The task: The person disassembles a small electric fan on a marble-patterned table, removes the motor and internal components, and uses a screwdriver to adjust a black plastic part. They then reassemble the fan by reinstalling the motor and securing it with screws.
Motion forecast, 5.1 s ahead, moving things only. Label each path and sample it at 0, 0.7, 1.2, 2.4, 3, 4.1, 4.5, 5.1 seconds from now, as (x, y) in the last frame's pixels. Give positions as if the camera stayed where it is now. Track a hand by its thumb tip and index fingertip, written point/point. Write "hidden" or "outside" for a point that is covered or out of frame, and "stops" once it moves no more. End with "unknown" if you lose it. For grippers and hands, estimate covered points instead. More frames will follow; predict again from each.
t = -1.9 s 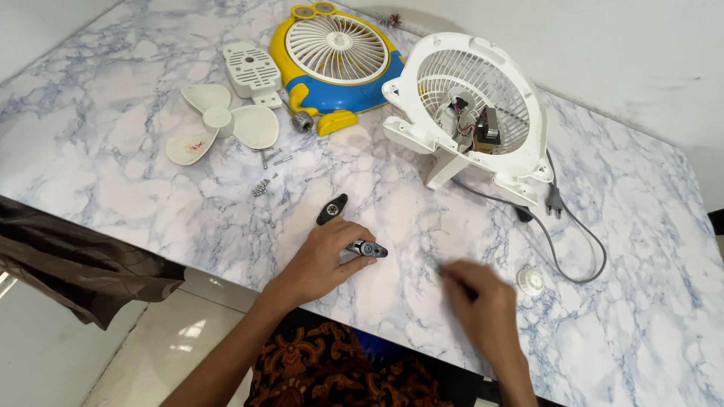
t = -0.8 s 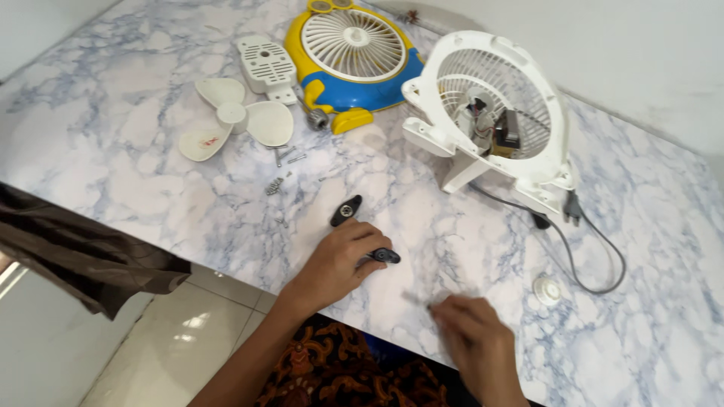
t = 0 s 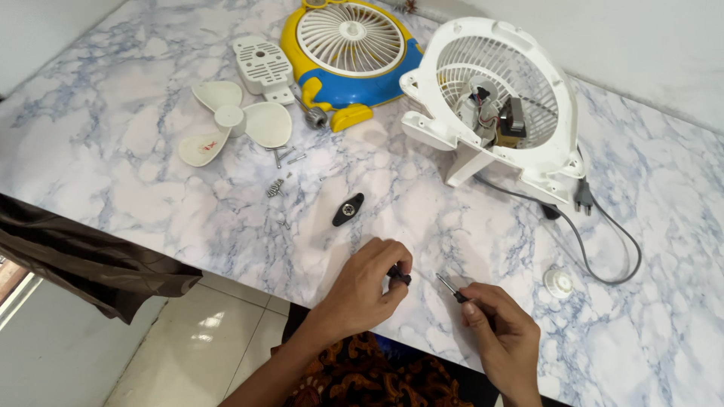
black plastic bearing bracket: (396, 274) (393, 282) (414, 271) (420, 287) stops
black-handled screwdriver: (466, 301) (459, 306) (476, 300) (482, 310) (498, 300) (509, 318) (475, 312) (497, 328)
left hand: (397, 283)/(399, 274) (425, 282)/(422, 278) (422, 282)/(424, 263) (424, 302)/(427, 275) (423, 301)/(430, 279) (422, 295)/(420, 276) (424, 298)/(422, 278) (421, 294)/(422, 282)
right hand: (468, 305)/(463, 290) (456, 308)/(454, 295) (472, 303)/(472, 287) (474, 310)/(489, 295) (496, 303)/(498, 289) (503, 321)/(505, 302) (484, 325)/(482, 304) (473, 315)/(481, 309)

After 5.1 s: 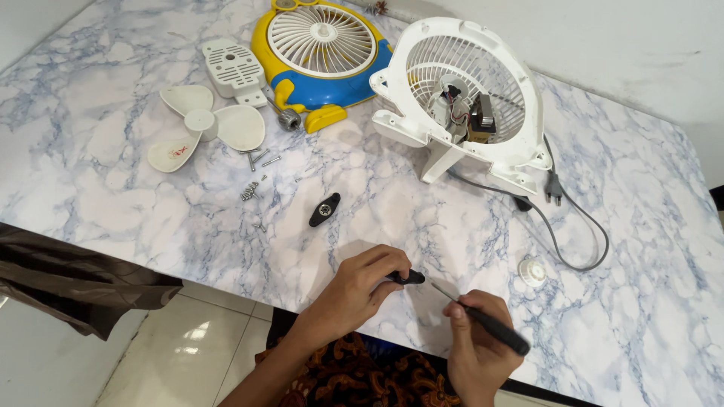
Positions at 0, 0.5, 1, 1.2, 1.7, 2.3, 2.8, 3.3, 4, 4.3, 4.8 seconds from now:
black plastic bearing bracket: (404, 277) (402, 282) (399, 285) (397, 280) (391, 283) (386, 282) (373, 271) (369, 267) (371, 256) (367, 254) (364, 247)
black-handled screwdriver: (477, 317) (446, 326) (444, 324) (449, 323) (436, 310) (427, 313) (412, 297) (403, 289) (401, 279) (403, 289) (409, 296)
left hand: (402, 287)/(403, 275) (404, 294)/(413, 275) (408, 297)/(408, 283) (403, 290)/(403, 276) (402, 295)/(410, 262) (394, 295)/(403, 268) (391, 274)/(390, 261) (386, 265)/(382, 255) (386, 254)/(382, 246) (380, 252)/(380, 227) (378, 246)/(385, 227)
right hand: (454, 305)/(461, 299) (429, 309)/(440, 301) (426, 309)/(435, 299) (437, 309)/(436, 295) (427, 306)/(437, 299) (420, 301)/(410, 293) (406, 296)/(412, 280) (400, 284)/(389, 280) (394, 273)/(384, 263) (391, 275)/(394, 256) (395, 279)/(399, 260)

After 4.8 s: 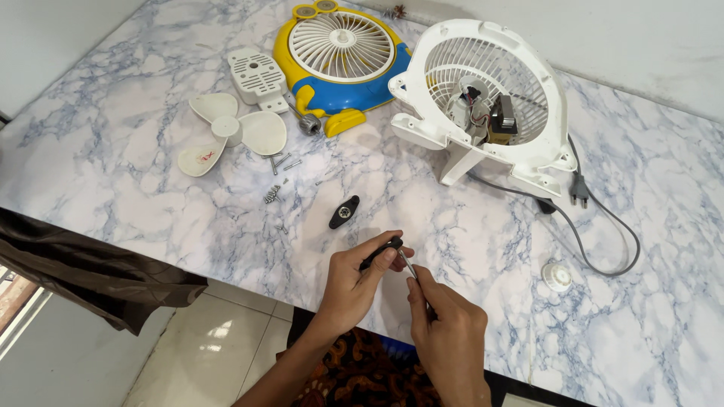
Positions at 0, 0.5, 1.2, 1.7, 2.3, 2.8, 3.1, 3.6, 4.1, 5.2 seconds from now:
black plastic bearing bracket: (380, 251) (387, 251) (403, 258) (404, 260) (394, 263) (399, 260) (401, 258) stops
black-handled screwdriver: (425, 301) (426, 299) (434, 292) (437, 297) (438, 289) (435, 291) (433, 292) (435, 292) (440, 290) (426, 281)
left hand: (393, 250)/(401, 232) (395, 253)/(404, 234) (403, 268)/(414, 239) (405, 269)/(417, 244) (408, 268)/(412, 236) (411, 272)/(415, 236) (411, 273)/(414, 237) (410, 270)/(415, 236) (403, 266)/(410, 236) (400, 269)/(410, 239)
right hand: (411, 283)/(414, 264) (411, 278)/(415, 259) (432, 276)/(422, 266) (425, 280)/(422, 266) (420, 277)/(413, 263) (417, 282)/(417, 264) (415, 284)/(417, 263) (421, 282)/(419, 264) (428, 285)/(435, 266) (421, 283)/(426, 268)

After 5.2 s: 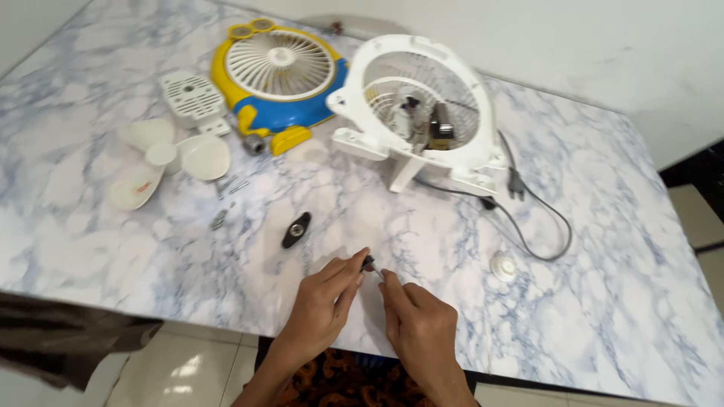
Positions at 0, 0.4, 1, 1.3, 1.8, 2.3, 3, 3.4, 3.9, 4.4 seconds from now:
black plastic bearing bracket: (365, 263) (376, 267) (378, 269) (375, 268) (381, 270) (383, 268) (362, 265) (360, 267) (367, 262) (372, 269)
black-handled screwdriver: (388, 287) (402, 301) (393, 290) (392, 288) (398, 294) (401, 296) (409, 300) (403, 303) (396, 295) (396, 298)
left hand: (362, 278)/(368, 248) (370, 284)/(377, 251) (372, 288)/(379, 255) (370, 283)/(378, 252) (372, 286)/(383, 253) (373, 286)/(383, 250) (359, 271)/(370, 245) (357, 270)/(369, 246) (363, 277)/(368, 247) (368, 282)/(376, 257)
right hand: (384, 290)/(387, 274) (396, 287)/(386, 286) (396, 290)/(393, 280) (389, 292)/(391, 277) (400, 293)/(398, 282) (400, 290)/(381, 297) (403, 298)/(394, 280) (387, 301)/(393, 280) (390, 298)/(388, 287) (396, 297)/(379, 295)

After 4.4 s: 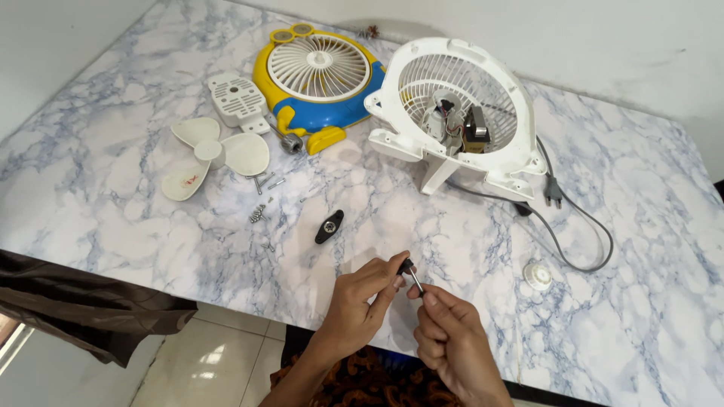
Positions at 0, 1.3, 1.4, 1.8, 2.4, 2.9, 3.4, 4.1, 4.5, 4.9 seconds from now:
black plastic bearing bracket: (403, 267) (368, 257) (369, 258) (375, 257) (364, 182) (360, 176) (359, 179) (367, 181) stops
black-handled screwdriver: (425, 298) (402, 323) (404, 320) (407, 312) (362, 223) stops
left hand: (399, 279)/(408, 256) (361, 253)/(372, 227) (366, 257)/(373, 227) (373, 260)/(378, 230) (356, 185)/(369, 169) (348, 196)/(359, 166) (344, 195)/(358, 166) (345, 200)/(368, 172) (346, 205)/(371, 177) (344, 208)/(370, 181)
right hand: (425, 297)/(408, 294) (405, 320)/(384, 322) (402, 318)/(384, 316) (393, 306)/(383, 299) (358, 227)/(356, 221) (360, 223)/(362, 208) (358, 226)/(360, 210) (366, 216)/(355, 213) (365, 213)/(349, 216) (359, 220)/(350, 215)

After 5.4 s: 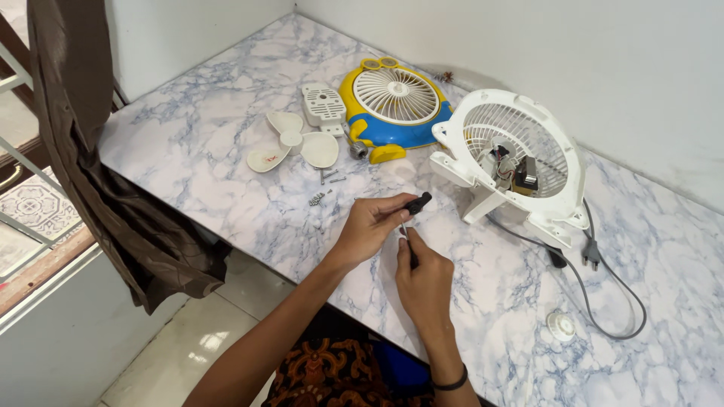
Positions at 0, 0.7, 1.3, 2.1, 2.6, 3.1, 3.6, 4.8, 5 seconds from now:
black plastic bearing bracket: (415, 206) (411, 214) (409, 227) (423, 223) stops
black-handled screwdriver: (411, 251) (421, 248) (418, 249) (424, 237) stops
left hand: (408, 213)/(416, 195) (404, 220)/(413, 205) (400, 236)/(404, 224) (376, 208)/(382, 200) (391, 224)/(393, 216) (401, 230)/(407, 214) (366, 209)/(378, 225) (384, 219)/(385, 203) (362, 217)/(365, 237)
right hand: (403, 239)/(407, 226) (413, 240)/(417, 228) (406, 244)/(423, 237) (420, 241)/(457, 226) (418, 241)/(457, 225) (417, 242)/(453, 224) (419, 241)/(455, 226) stops

